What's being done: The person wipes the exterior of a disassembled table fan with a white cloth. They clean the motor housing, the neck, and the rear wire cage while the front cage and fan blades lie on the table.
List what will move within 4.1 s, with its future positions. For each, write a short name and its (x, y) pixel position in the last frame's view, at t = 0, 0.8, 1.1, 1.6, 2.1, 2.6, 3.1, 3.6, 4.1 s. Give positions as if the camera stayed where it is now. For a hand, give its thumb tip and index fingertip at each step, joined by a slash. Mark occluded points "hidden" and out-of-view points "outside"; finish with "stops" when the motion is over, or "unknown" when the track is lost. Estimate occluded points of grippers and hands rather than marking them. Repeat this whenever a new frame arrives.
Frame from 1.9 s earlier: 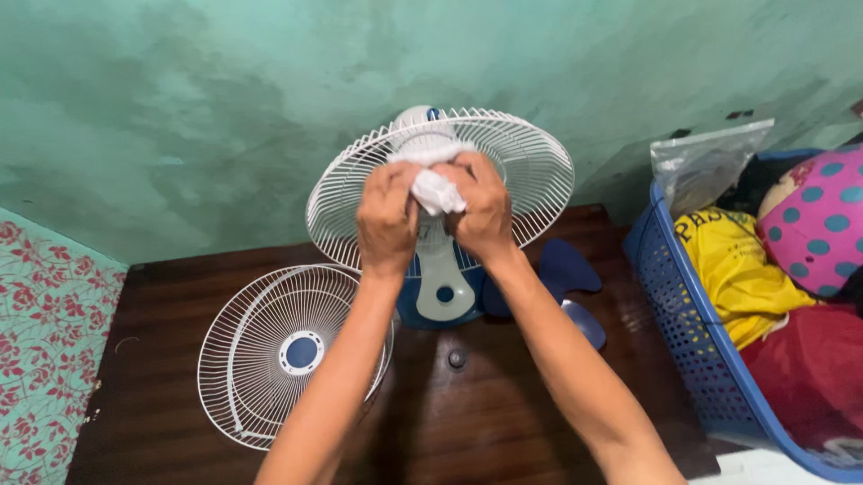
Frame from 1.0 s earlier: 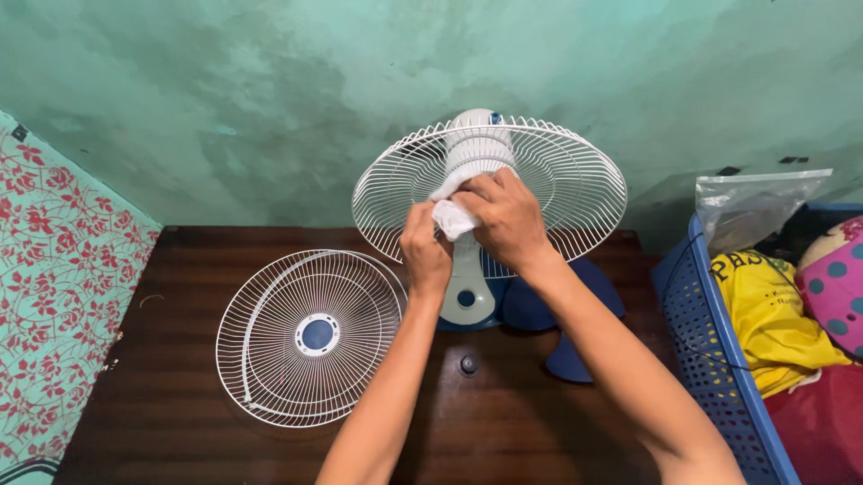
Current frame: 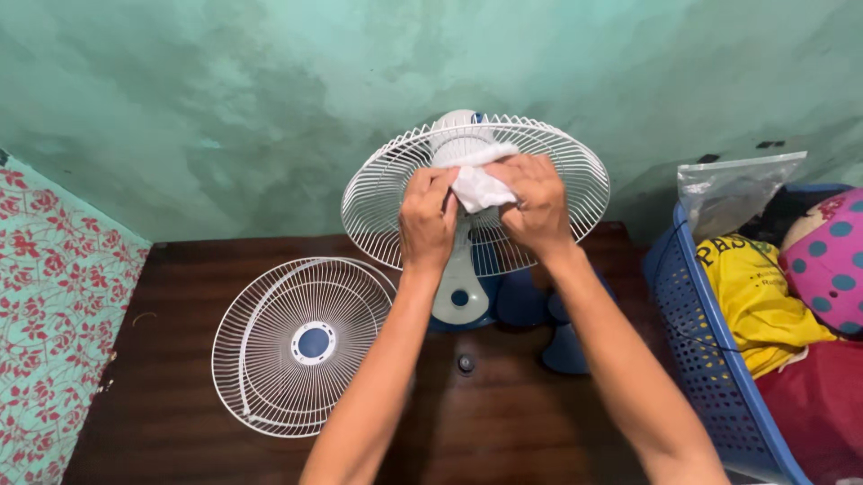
white cloth: (479, 181) (510, 191) (510, 216) (488, 193) (454, 197) (506, 223) (447, 234) (434, 186) (433, 204)
left hand: (453, 196)/(454, 173) (467, 195)/(470, 165) (448, 195)/(455, 170) (426, 197)/(423, 178) (432, 191)/(427, 184) (417, 224)/(421, 219) (431, 229)/(419, 213) (420, 191)/(413, 178) (428, 205)/(415, 206)
right hand: (500, 193)/(487, 169) (512, 214)/(510, 186) (498, 228)/(499, 208) (494, 205)/(495, 180) (460, 210)/(450, 182) (489, 224)/(505, 210) (441, 251)/(441, 227) (451, 272)/(459, 231) (492, 258)/(491, 233)

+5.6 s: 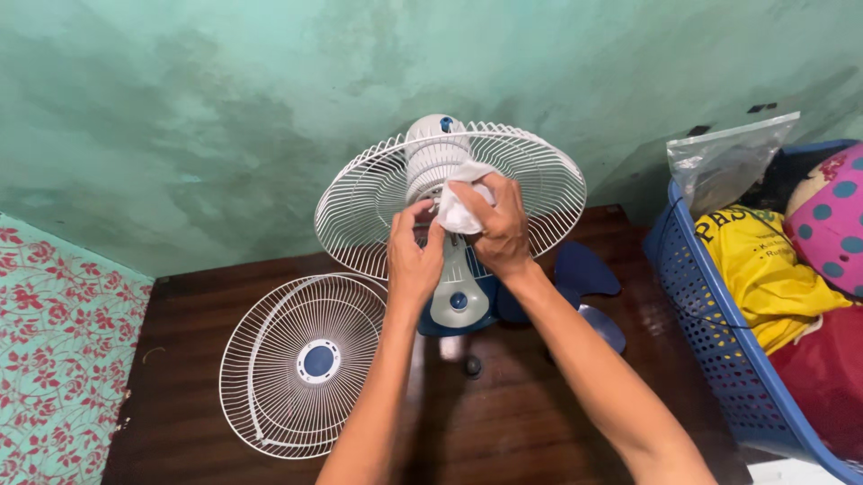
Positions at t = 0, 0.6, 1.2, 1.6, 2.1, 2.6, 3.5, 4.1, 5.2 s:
white cloth: (462, 201) (503, 181) (527, 190) (485, 250) (451, 267) (399, 277) (363, 264) (364, 220) (421, 163)
left hand: (440, 221)/(432, 203) (473, 234)/(450, 194) (472, 238)/(450, 202) (475, 234)/(452, 199) (361, 285)/(354, 289) (345, 272)/(337, 258) (339, 272)/(345, 264) (327, 261)/(330, 242) (318, 224)/(321, 199)
right hand: (455, 212)/(453, 183) (502, 187)/(504, 163) (532, 197)/(533, 176) (495, 251)/(490, 239) (461, 278)/(454, 260) (412, 289)/(399, 269) (365, 277)/(355, 262) (358, 237)/(364, 204) (409, 162)/(432, 143)

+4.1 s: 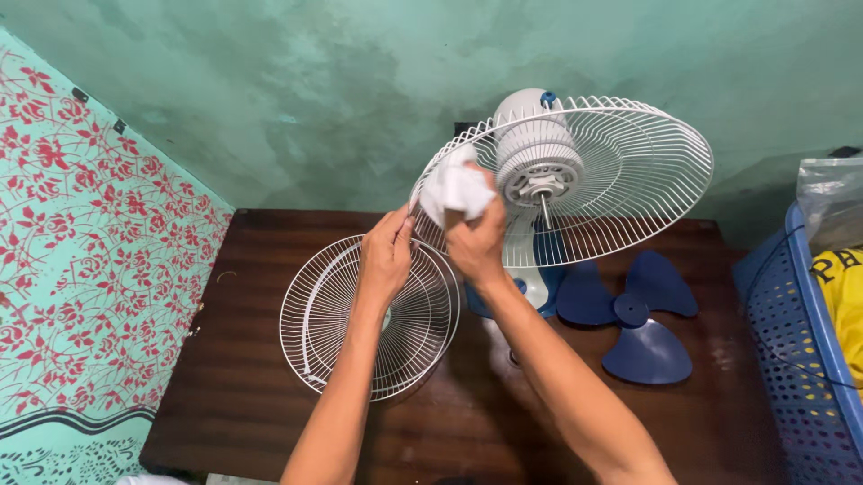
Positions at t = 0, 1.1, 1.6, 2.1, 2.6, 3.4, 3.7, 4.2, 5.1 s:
white cloth: (456, 187) (531, 138) (474, 168) (499, 249) (515, 253) (531, 166) (505, 194) (578, 207) (522, 215)
left hand: (408, 221)/(414, 203) (414, 182)/(422, 157) (416, 183)/(423, 158) (414, 191)/(413, 163) (417, 200)/(416, 175) (411, 202)/(417, 167) (408, 198)/(412, 167) (445, 227)/(446, 199) (418, 193)/(395, 151)
right hand: (446, 204)/(460, 170) (519, 135)/(548, 119) (470, 181)/(490, 151) (515, 269)/(502, 248) (521, 271)/(517, 250) (516, 176)/(529, 156) (510, 202)/(507, 186) (573, 214)/(580, 198) (499, 219)/(555, 201)

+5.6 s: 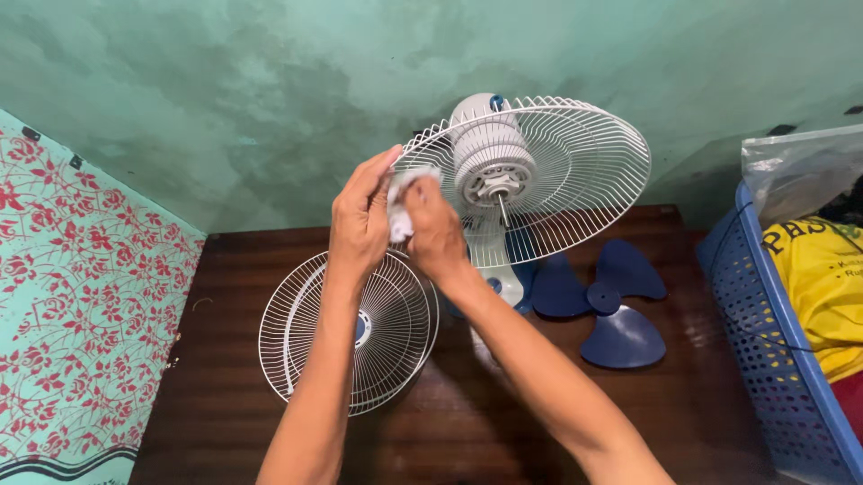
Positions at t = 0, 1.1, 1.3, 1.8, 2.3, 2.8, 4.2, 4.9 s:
white cloth: (406, 202) (519, 258) (579, 237) (590, 225) (578, 192) (638, 152) (595, 104) (588, 79)
white table fan with rear cage and blue base: (496, 190) (503, 196) (502, 197) (498, 201) (502, 195) (496, 203) (491, 208) (497, 220)
left hand: (382, 183)/(394, 150) (384, 208)/(392, 188) (390, 221)/(396, 196) (413, 250)/(410, 226) (477, 312)/(452, 248) (396, 217)/(396, 193) (460, 133)/(456, 118) (441, 180)/(432, 174)
right hand: (407, 213)/(402, 194) (524, 272)/(520, 256) (585, 253)/(584, 238) (592, 216)/(583, 213) (577, 197)/(566, 185) (643, 159)/(629, 144) (581, 126)/(568, 106) (570, 93)/(575, 76)

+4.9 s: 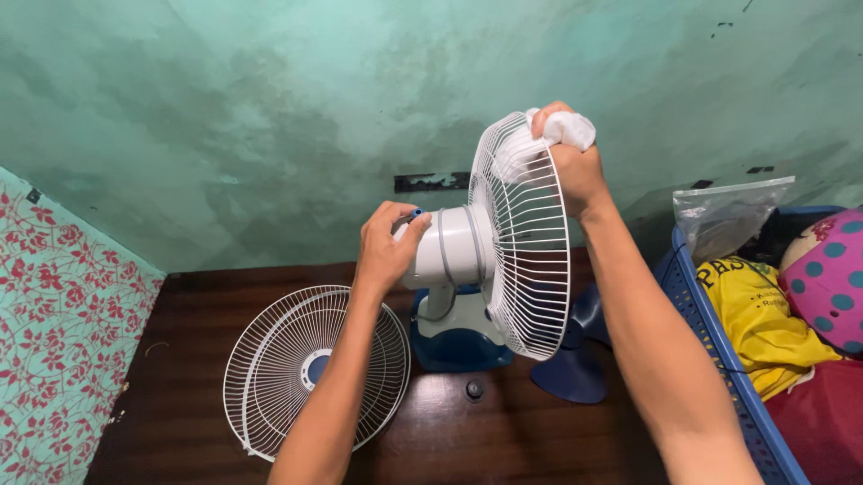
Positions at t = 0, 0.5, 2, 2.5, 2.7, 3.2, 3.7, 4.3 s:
white cloth: (550, 137) (568, 142) (562, 123) (537, 182) (517, 210) (529, 165) (512, 183) (472, 221)
white table fan with rear cage and blue base: (479, 252) (472, 254) (458, 252) (451, 248) (457, 249) (453, 245) (457, 248) (466, 242)
left hand: (426, 218)/(417, 213) (422, 218)/(417, 197) (430, 271)/(420, 252) (478, 131)/(463, 100) (480, 138)/(460, 107) (472, 141)/(449, 111) (465, 154)/(448, 114) (464, 159)/(441, 114)
right hand: (536, 147)/(540, 134) (563, 170)/(553, 110) (578, 140)/(583, 73) (527, 203)/(533, 159) (511, 218)/(512, 175) (522, 185)/(533, 158) (520, 202)/(515, 171) (496, 240)/(475, 206)

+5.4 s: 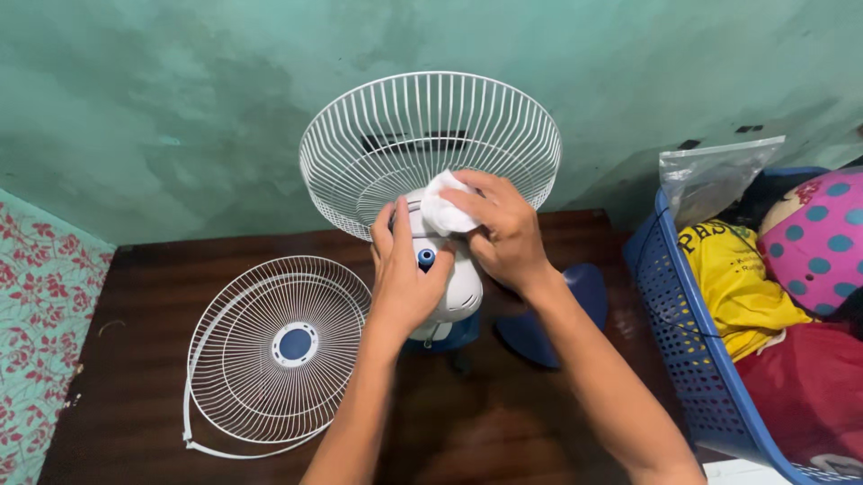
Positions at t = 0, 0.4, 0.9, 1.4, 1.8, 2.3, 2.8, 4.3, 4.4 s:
white cloth: (448, 203) (451, 205) (525, 177) (519, 174) (553, 153) (504, 192) (557, 154) (361, 164) (357, 153)
white table fan with rear cage and blue base: (433, 216) (430, 211) (430, 210) (439, 213) (450, 214) (439, 206) (435, 216) (414, 228) (412, 230)
left hand: (450, 251)/(400, 199) (437, 246)/(402, 199) (432, 243)/(397, 198) (447, 233)/(412, 178) (473, 93)/(456, 62) (460, 89)/(441, 58) (456, 102)/(438, 64) (341, 162)/(318, 138) (336, 142)/(311, 125)
right hand: (471, 222)/(450, 190) (468, 227)/(448, 197) (518, 189)/(516, 170) (521, 185)/(522, 157) (541, 173)/(547, 147) (501, 191)/(508, 175) (543, 161)/(547, 145) (371, 167)/(362, 146) (370, 154)/(356, 134)

